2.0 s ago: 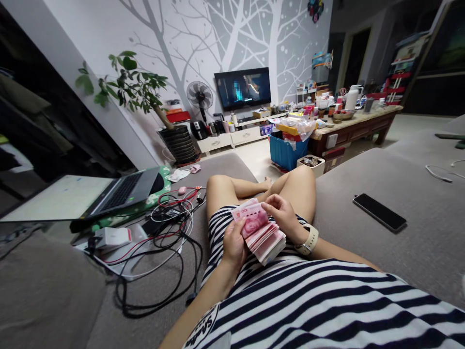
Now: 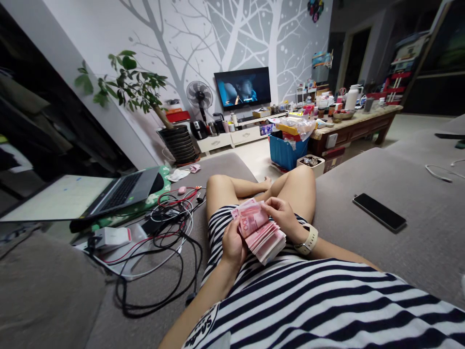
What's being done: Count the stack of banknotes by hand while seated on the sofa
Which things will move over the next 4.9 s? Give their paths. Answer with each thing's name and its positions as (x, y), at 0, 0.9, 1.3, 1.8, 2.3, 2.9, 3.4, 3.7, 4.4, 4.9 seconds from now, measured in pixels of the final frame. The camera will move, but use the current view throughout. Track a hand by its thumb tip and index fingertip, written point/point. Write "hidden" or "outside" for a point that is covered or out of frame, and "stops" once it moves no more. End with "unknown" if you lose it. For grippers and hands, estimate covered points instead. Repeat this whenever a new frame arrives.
black smartphone: (379, 211) (379, 211) (379, 211) (379, 211) (379, 211) (379, 211) (373, 203) (349, 194) (360, 187) (353, 182)
left hand: (242, 216)/(246, 213) (241, 216)/(246, 215) (243, 215)/(247, 214) (243, 213)/(249, 213) (235, 211)/(247, 208) (232, 211)/(249, 215) (237, 208)/(253, 212) (239, 209)/(252, 212) (241, 207)/(252, 209) (242, 206)/(252, 208)
right hand: (261, 205)/(265, 213) (262, 207)/(263, 211) (260, 209)/(265, 206) (259, 207)/(262, 213) (259, 207)/(263, 213) (340, 206)/(348, 187) (363, 218)/(378, 208) (334, 210)/(348, 201) (339, 210)/(344, 196) (321, 200)/(330, 191)

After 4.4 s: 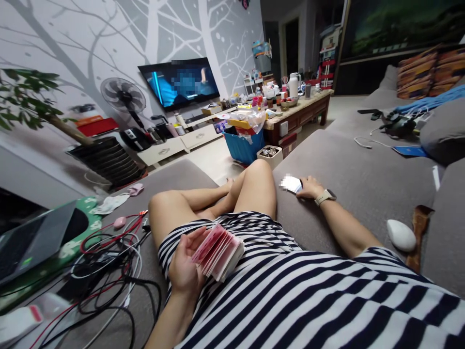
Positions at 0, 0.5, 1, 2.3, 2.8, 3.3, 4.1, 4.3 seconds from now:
black smartphone: (292, 184) (283, 182) (290, 184) hidden (285, 191) stops
right hand: (297, 196)/(300, 182) (281, 191)/(287, 180) (288, 196)/(299, 185) unknown

